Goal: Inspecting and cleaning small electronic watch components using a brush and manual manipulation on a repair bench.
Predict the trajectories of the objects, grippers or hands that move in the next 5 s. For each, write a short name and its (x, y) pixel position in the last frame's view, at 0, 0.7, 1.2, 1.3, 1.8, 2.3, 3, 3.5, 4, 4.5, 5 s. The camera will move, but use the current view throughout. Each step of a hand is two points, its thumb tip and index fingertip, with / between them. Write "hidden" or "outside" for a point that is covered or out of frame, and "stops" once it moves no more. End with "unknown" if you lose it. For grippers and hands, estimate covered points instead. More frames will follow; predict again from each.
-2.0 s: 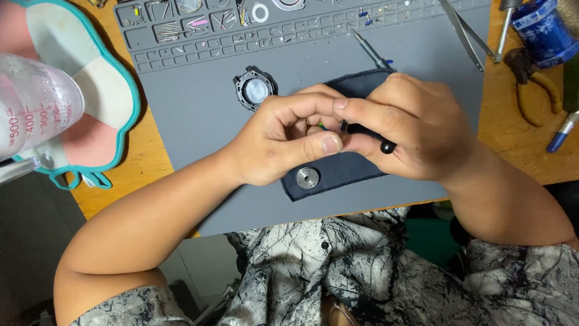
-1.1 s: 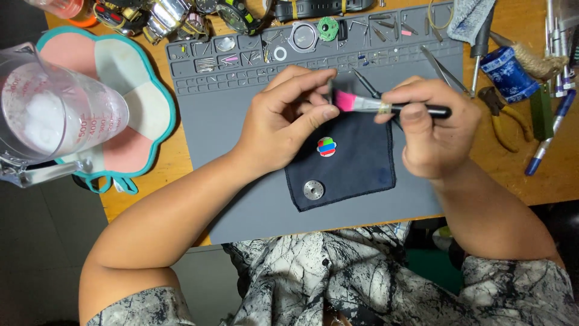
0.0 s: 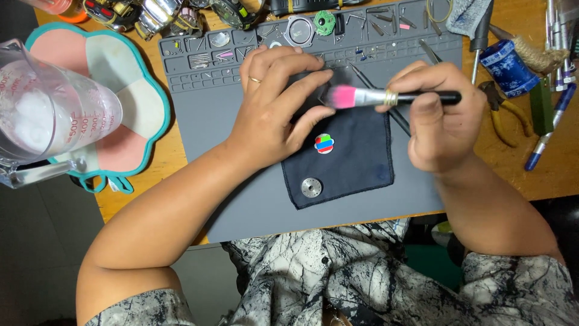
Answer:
pink-bristled brush with black handle: (392, 97) (387, 103) (388, 88) (398, 93) (382, 116) (393, 113) (402, 110) (388, 114) (398, 115) (393, 111) (398, 124)
small gray rectangular LCD panel: (324, 93) (324, 97) (326, 92) (325, 93) (325, 93) (325, 96) (328, 98) (325, 91) (328, 96) (326, 92) (330, 111)
left hand: (334, 107)/(329, 76) (334, 114)/(331, 77) (328, 109)/(327, 73) (329, 110)/(326, 72) (323, 111)/(330, 79) (316, 108)/(336, 87) (319, 109)/(339, 94) (317, 104)/(333, 86) (321, 109)/(337, 93) (319, 108)/(333, 87) (341, 126)/(335, 91)
right hand: (422, 99)/(395, 88) (415, 107)/(388, 93) (403, 82)/(390, 78) (428, 98)/(404, 83) (403, 128)/(384, 109) (413, 127)/(403, 105) (432, 127)/(411, 102) (400, 109)/(390, 103) (426, 129)/(407, 105) (407, 105)/(396, 102) (425, 135)/(407, 113)

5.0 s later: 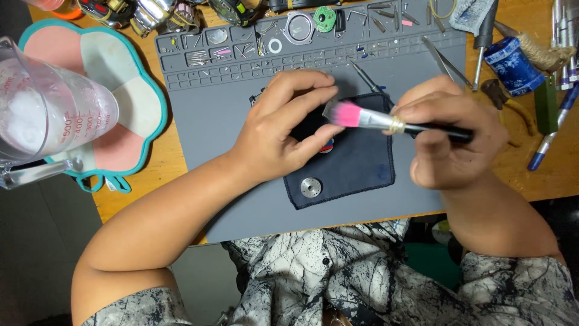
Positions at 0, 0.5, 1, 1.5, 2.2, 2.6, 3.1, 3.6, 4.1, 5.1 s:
pink-bristled brush with black handle: (399, 125) (399, 113) (384, 119) (394, 117) (379, 130) (391, 105) (377, 99) (366, 115) stops
small gray rectangular LCD panel: (329, 110) (330, 110) (326, 110) (330, 109) (334, 109) (334, 111) (336, 121) (347, 132) (371, 116) (354, 106)
left hand: (340, 126)/(334, 90) (341, 123)/(331, 91) (340, 120)/(334, 91) (342, 120)/(334, 92) (338, 121)/(332, 94) (341, 124)/(336, 98) (342, 136)/(337, 109) (347, 136)/(349, 114) outside (315, 152)/(334, 124)
right hand: (426, 136)/(408, 113) (415, 106)/(402, 108) (394, 118)/(386, 109) (410, 127)/(398, 109) (389, 144)/(379, 129) (391, 118)/(393, 101) (359, 108)/(371, 77) (340, 147)/(359, 101) (360, 126)/(373, 101) (354, 120)/(354, 92)

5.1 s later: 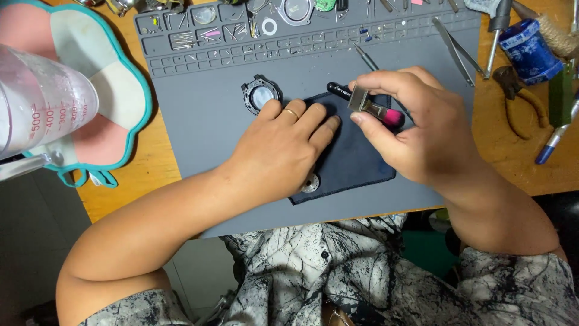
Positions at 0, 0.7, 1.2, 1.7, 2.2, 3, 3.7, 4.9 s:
small gray rectangular LCD panel: (358, 98) (353, 102) (361, 98) (348, 116) (345, 115) (337, 114) (344, 125) (412, 61)
white plastic display holder with colored insert: hidden (326, 141) (328, 133) (333, 117) (337, 115) (337, 115) (344, 125) (411, 62)
left hand: (314, 147)/(335, 117) (314, 137)/(312, 137) (330, 133)/(325, 133) (330, 115)/(339, 105) (323, 113)/(342, 98) (336, 126)/(347, 98) (342, 135)/(346, 125) (347, 206)/(360, 192)
right hand: (357, 114)/(358, 82) (359, 116)/(353, 80) (362, 110)/(376, 82) (354, 120)/(352, 118) (357, 125)/(343, 122) (342, 122)/(348, 111) (353, 137)/(354, 134) (415, 70)/(411, 69)

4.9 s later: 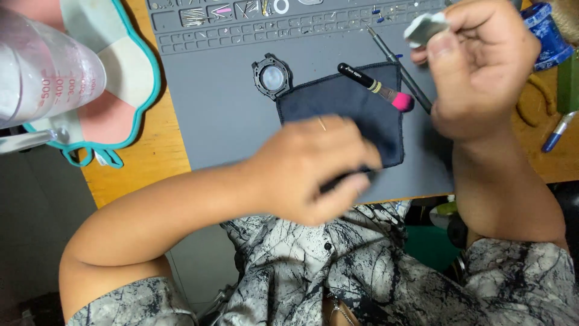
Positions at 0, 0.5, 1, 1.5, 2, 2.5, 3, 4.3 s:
pink-bristled brush with black handle: (375, 87) (375, 87) (375, 87) (375, 87) (363, 85) (395, 74) (394, 79) (387, 91)
small gray rectangular LCD panel: (425, 31) (392, 73) (366, 105) (345, 130) (349, 125) stops
white plastic display holder with colored insert: (425, 30) (392, 72) (366, 105) (345, 130) (349, 125) stops
black watch case: (271, 77) (271, 77) (271, 77) (272, 75) (261, 71) (338, 75) (337, 80) (336, 76)
left hand: (357, 175)/(370, 161) (450, 245)/(464, 245) (338, 198)/(351, 165) (278, 109)/(249, 67) (245, 79)/(239, 60) (320, 58)/(335, 42) (315, 72)/(341, 39) (317, 77)/(341, 36)

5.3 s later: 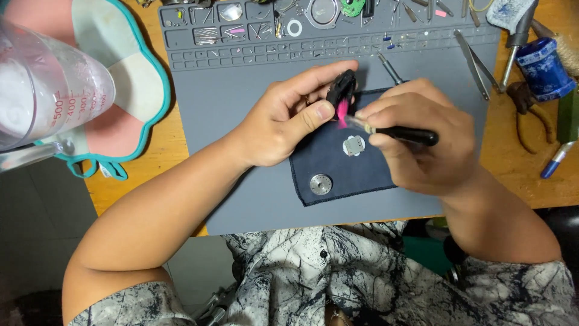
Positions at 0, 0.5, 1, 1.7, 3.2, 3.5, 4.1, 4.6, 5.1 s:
pink-bristled brush with black handle: (380, 129) (425, 96) (392, 113) (392, 84) stops
small gray rectangular LCD panel: (354, 145) (354, 145) (354, 145) (354, 145) (354, 153) (365, 128) hidden hidden hidden
white plastic display holder with colored insert: (354, 145) (354, 145) (354, 145) (354, 145) (353, 153) (365, 127) (361, 118) (358, 120) (361, 116)
black watch case: (341, 93) (338, 88) (341, 96) (317, 86) (326, 89) (331, 86) (350, 108) stops
left hand: (331, 106)/(351, 63) (327, 103)/(347, 62) (327, 95)/(354, 74) (298, 79)/(340, 66) (310, 80)/(344, 67) (316, 83)/(345, 65) (333, 121)/(357, 81) (336, 125)/(360, 84) (339, 124)/(355, 80)
right hand: (379, 132)/(377, 120) (412, 94)/(414, 89) (388, 113)/(386, 113) (367, 134)/(374, 111) (365, 154)/(350, 146) (383, 125)/(388, 108) (380, 138)/(368, 139) (364, 138)/(366, 136) (358, 125)/(376, 125)

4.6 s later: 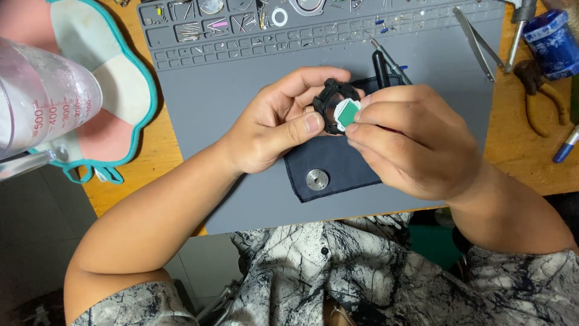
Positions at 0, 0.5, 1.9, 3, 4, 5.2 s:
white plastic display holder with colored insert: (347, 113) (351, 109) (340, 137) stops
black watch case: (336, 105) (335, 100) hidden hidden (233, 102) (233, 102)
round green circuit board: hidden hidden outside outside (319, 96) (359, 95)
left hand: (320, 122)/(345, 76) (324, 120)/(341, 72) (238, 100)/(228, 103) (289, 98)/(269, 107) (327, 117)/(323, 87) (359, 112)/(365, 79)
right hand: (352, 134)/(353, 131) (346, 120)/(363, 119) (357, 58)/(356, 26) outside (349, 144)/(340, 122) (432, 85)/(422, 78)

